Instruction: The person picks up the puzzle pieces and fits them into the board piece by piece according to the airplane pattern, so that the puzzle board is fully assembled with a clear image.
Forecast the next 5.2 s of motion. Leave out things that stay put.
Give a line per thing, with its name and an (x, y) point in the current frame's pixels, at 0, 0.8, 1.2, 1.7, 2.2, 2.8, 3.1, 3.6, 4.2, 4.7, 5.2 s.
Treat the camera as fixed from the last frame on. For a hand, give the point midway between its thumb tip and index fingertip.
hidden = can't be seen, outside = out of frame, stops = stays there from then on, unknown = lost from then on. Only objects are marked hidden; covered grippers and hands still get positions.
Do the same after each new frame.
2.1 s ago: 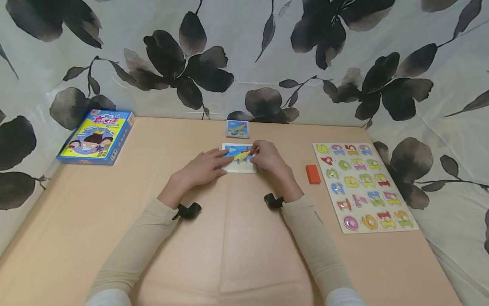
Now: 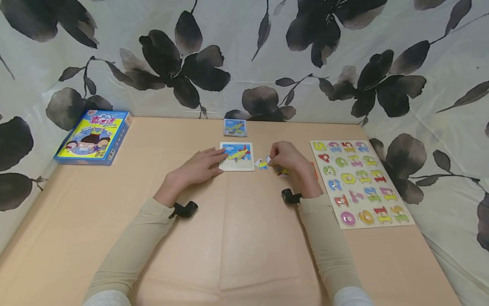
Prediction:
puzzle piece with red airplane nose: (269, 159) (252, 157) (236, 160) (228, 162) stops
right hand: (269, 161) (252, 155) (235, 158) (229, 159) (229, 161) (231, 161) (238, 159) (254, 162) (257, 163) (262, 159) (280, 170)

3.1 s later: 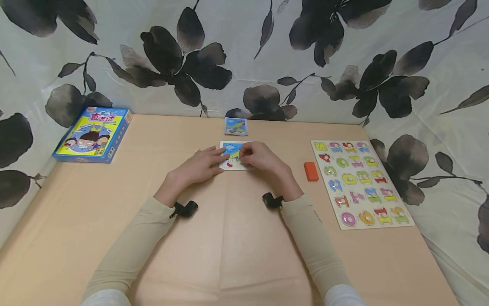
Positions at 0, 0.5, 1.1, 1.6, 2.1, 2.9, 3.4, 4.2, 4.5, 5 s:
puzzle piece with yellow airplane body: (285, 172) (285, 172) (285, 172) (285, 172) (280, 172) (260, 163) (241, 161) (233, 161) (235, 161) (237, 160)
blue puzzle piece with yellow wing: hidden (259, 162) (261, 162) (267, 160) stops
right hand: (239, 158) (255, 161) (258, 163) (263, 158) (281, 170) (264, 163) (241, 158) (235, 159) (235, 159) (245, 154)

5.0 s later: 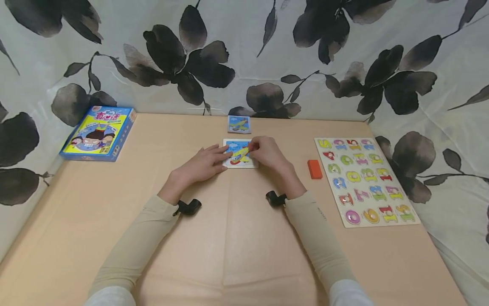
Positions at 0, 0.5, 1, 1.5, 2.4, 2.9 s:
blue puzzle piece with yellow wing: (273, 159) (271, 159) (272, 159) (273, 158) (258, 157) (249, 159)
right hand: (248, 153) (266, 156) (268, 157) (269, 159) (258, 153) (249, 157)

